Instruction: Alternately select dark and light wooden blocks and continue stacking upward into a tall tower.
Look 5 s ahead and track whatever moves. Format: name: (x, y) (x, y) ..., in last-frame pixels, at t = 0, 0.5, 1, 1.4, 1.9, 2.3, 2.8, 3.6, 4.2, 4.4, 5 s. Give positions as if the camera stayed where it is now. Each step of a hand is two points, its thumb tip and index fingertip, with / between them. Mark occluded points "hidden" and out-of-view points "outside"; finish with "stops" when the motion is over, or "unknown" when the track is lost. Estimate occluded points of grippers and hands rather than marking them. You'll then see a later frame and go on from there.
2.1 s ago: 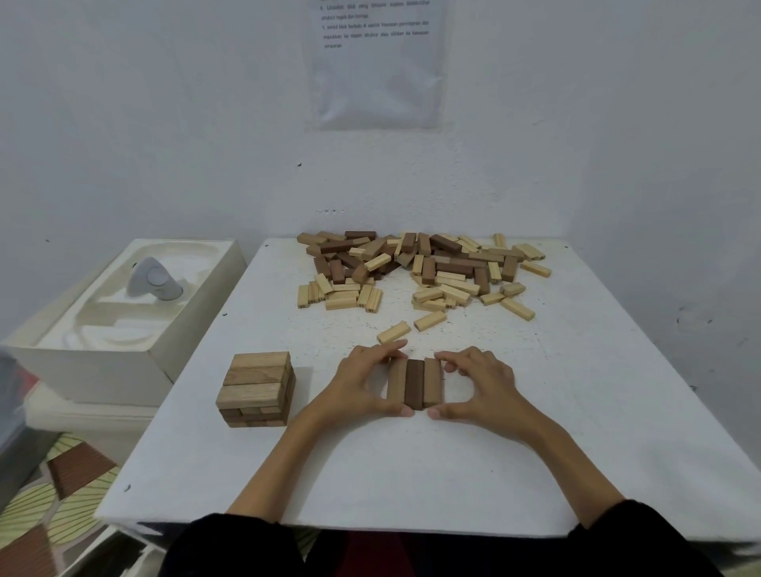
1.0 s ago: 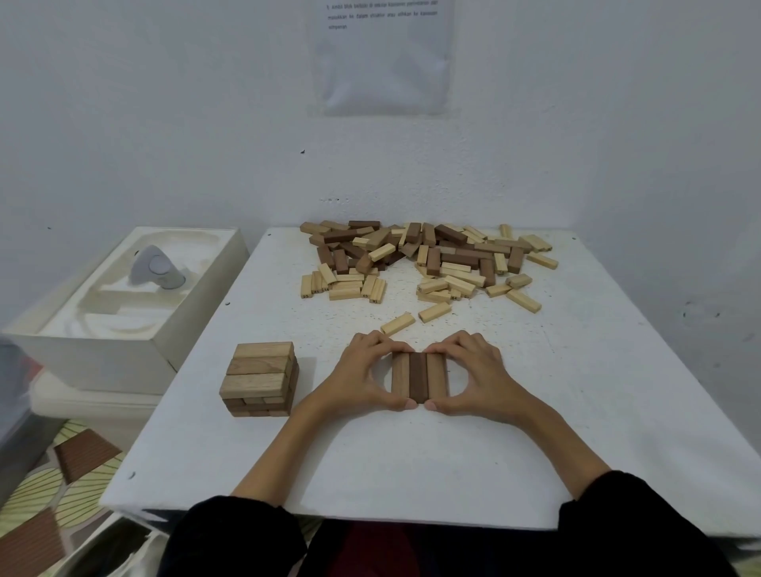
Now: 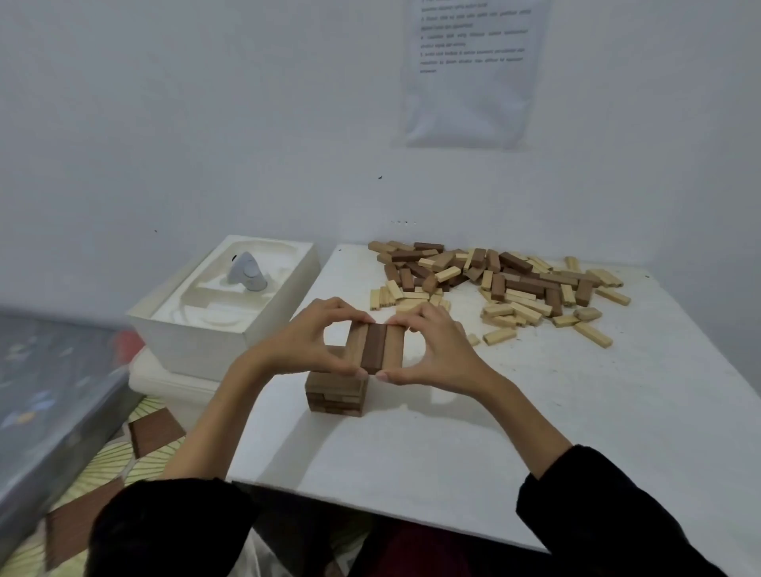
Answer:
row of three wooden blocks with dark middle: (375, 347) (336, 361) stops
left hand: (370, 377)/(380, 323) (328, 387)/(342, 338) (330, 386)/(343, 336) (275, 321)/(310, 318) (282, 337)/(325, 336) (299, 348)/(308, 320) (327, 394)/(321, 331) (319, 389)/(321, 330) (329, 387)/(335, 325) stops
right hand: (378, 372)/(380, 320) (334, 384)/(345, 334) (336, 385)/(345, 332) (379, 342)/(385, 330) (357, 365)/(366, 352) (355, 353)/(376, 331) (347, 397)/(359, 345) (347, 382)/(356, 333) stops

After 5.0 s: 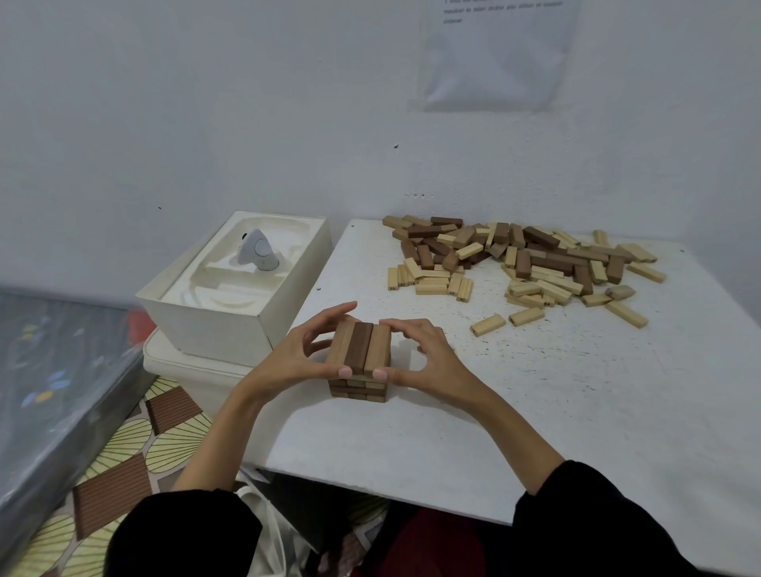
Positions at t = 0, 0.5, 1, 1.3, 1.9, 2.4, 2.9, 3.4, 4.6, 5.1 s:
left hand: (355, 373)/(359, 308) (355, 375)/(355, 305) (282, 328)/(325, 322) (320, 346)/(322, 326) (346, 397)/(341, 320) (343, 397)/(347, 325) (346, 401)/(347, 326) (347, 385)/(340, 312) (341, 379)/(341, 312) (338, 292)/(342, 270)
right hand: (373, 371)/(377, 319) (374, 362)/(384, 308) (420, 353)/(409, 334) (409, 358)/(399, 333) (404, 356)/(403, 324) (397, 365)/(400, 328) (370, 401)/(396, 328) (367, 382)/(383, 316) (365, 378)/(378, 317) (400, 369)/(417, 314)

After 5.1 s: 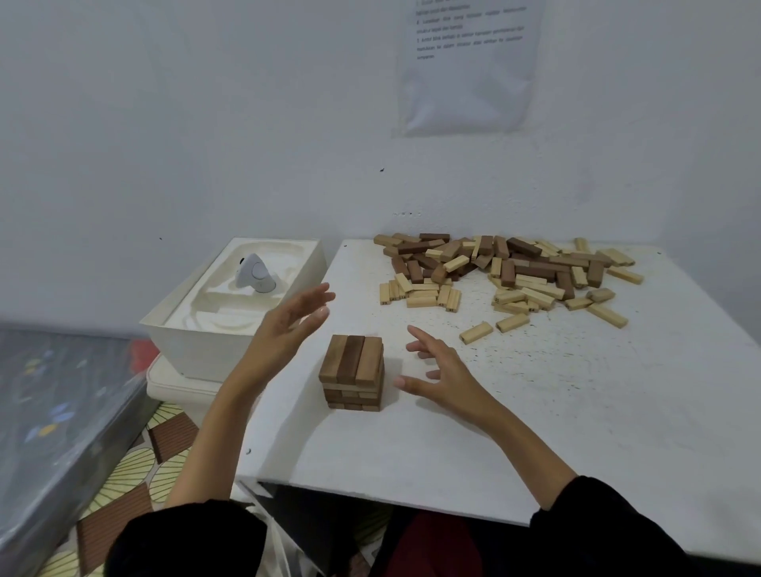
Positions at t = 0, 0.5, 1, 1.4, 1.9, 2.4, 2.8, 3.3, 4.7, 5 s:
medium brown wooden block: (508, 272) (508, 272) (508, 272) (508, 272) (506, 270) (499, 270) (500, 268) (500, 269) (514, 341) (513, 355)
dark brown wooden block: (535, 272) (535, 272) (535, 272) (535, 272) (535, 272) (530, 271) (529, 273) (534, 282) (537, 381) (524, 390)
left hand: (329, 308)/(333, 287) (510, 355)/(508, 326) (540, 271)/(533, 269) (517, 277)/(507, 267) (512, 273)/(499, 266) (505, 273)/(498, 264) (504, 272)/(499, 263) (504, 272)/(499, 264) (504, 346)/(507, 334) (517, 367)/(514, 341)
right hand: (392, 377)/(407, 324) (551, 361)/(545, 340) (591, 314)/(585, 304) (564, 270)/(569, 268) (566, 281)/(551, 264) (549, 275)/(532, 258) (532, 281)/(533, 274) (541, 289)/(533, 274) (554, 371)/(526, 353) (544, 392)/(526, 353)

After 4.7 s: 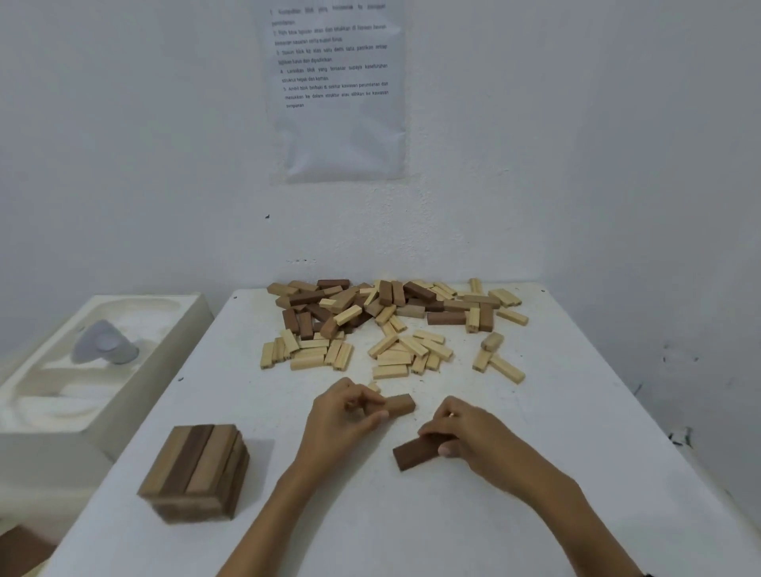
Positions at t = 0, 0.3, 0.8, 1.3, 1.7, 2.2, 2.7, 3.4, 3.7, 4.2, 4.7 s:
medium brown wooden block: (394, 407) (389, 427) (393, 437) (394, 443) (394, 443) (396, 441) stops
dark brown wooden block: (420, 451) (404, 465) (395, 459) (393, 464) (395, 461) (394, 461) (399, 461) stops
brown wooden block: hidden (445, 454) (450, 413) (411, 417) (400, 420) (394, 423) (397, 422) stops
left hand: (386, 412)/(387, 400) (394, 440)/(392, 409) (391, 474)/(388, 416) (385, 474)/(371, 414) (393, 471)/(376, 414) (401, 497)/(363, 407) (411, 490)/(381, 398) (400, 505)/(367, 410) (407, 506)/(365, 410) (396, 481)/(389, 405) (392, 481)/(388, 418)
right hand: (435, 438)/(410, 417) (424, 466)/(406, 421) (435, 426)/(433, 399) (435, 415)/(421, 400) (430, 410)/(419, 394) (424, 472)/(429, 403) (417, 489)/(415, 397) (413, 514)/(439, 412) (411, 515)/(437, 413) (417, 481)/(415, 405) (421, 478)/(416, 414)

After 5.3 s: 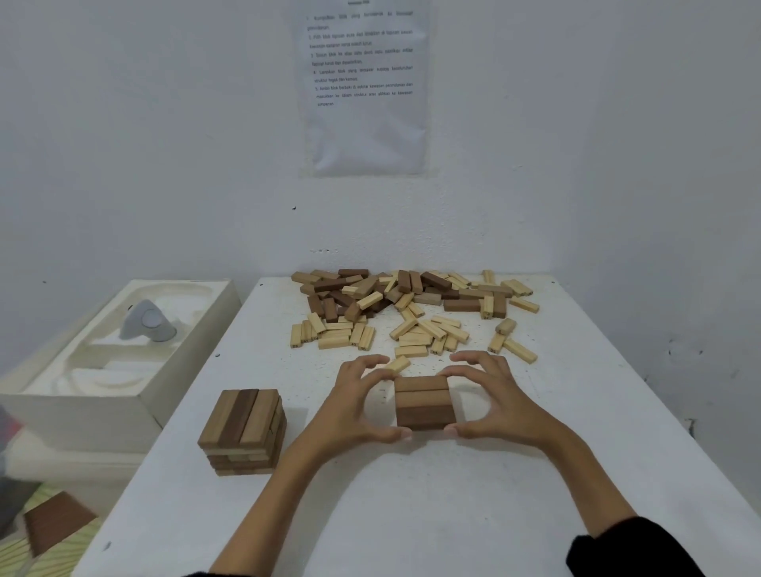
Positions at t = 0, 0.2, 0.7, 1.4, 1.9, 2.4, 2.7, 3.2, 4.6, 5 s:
medium brown wooden block: (422, 399) (417, 379) (297, 384) (233, 407) stops
dark brown wooden block: (424, 416) (421, 398) (295, 403) (228, 426) stops
brown wooden block: (421, 383) (414, 363) (300, 367) (237, 391) stops
left hand: (415, 435)/(408, 380) (408, 417)/(396, 357) (279, 426)/(289, 359) (198, 445)/(227, 377) (204, 443)/(230, 374) (184, 406)/(212, 358) (233, 438)/(234, 358) (229, 441)/(240, 367) (172, 392)/(226, 376) (170, 389)/(222, 373)
right hand: (444, 433)/(434, 377) (440, 415)/(429, 355) (311, 420)/(321, 356) (241, 442)/(262, 377) (237, 445)/(268, 367) (232, 428)/(277, 388) (269, 401)/(292, 367) (273, 407)/(288, 373) (244, 417)/(269, 376) (263, 398)/(280, 377)

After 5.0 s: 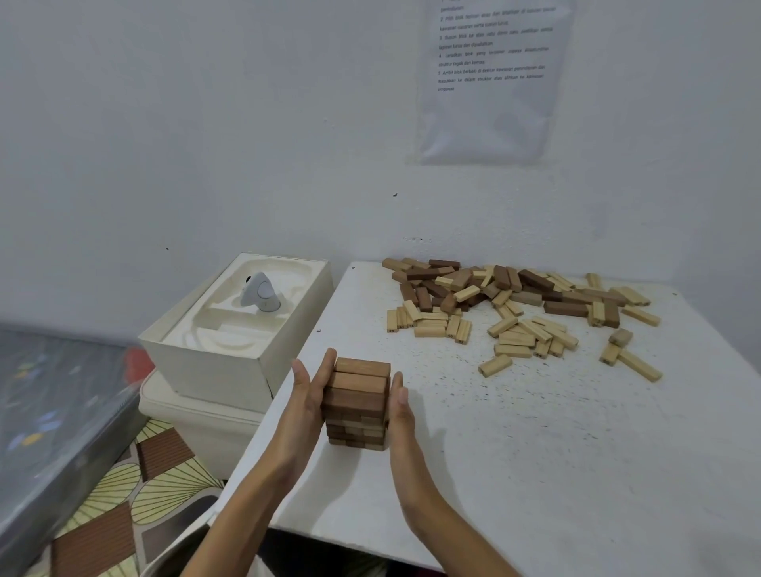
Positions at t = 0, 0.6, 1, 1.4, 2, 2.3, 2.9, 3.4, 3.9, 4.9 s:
left hand: (302, 357)/(337, 349) (299, 356)/(350, 350) (314, 356)/(350, 349) (315, 355)/(352, 350) (333, 382)/(338, 346) (356, 420)/(345, 347) (359, 416)/(347, 349) (329, 383)/(333, 345) (302, 379)/(323, 362) (348, 410)/(346, 351)
right hand: (402, 378)/(396, 360) (406, 360)/(366, 361) (397, 357)/(368, 364) (397, 355)/(367, 362) (400, 376)/(393, 342) (366, 420)/(384, 346) (369, 411)/(383, 354) (367, 416)/(402, 339) (352, 408)/(391, 357) (365, 413)/(381, 349)

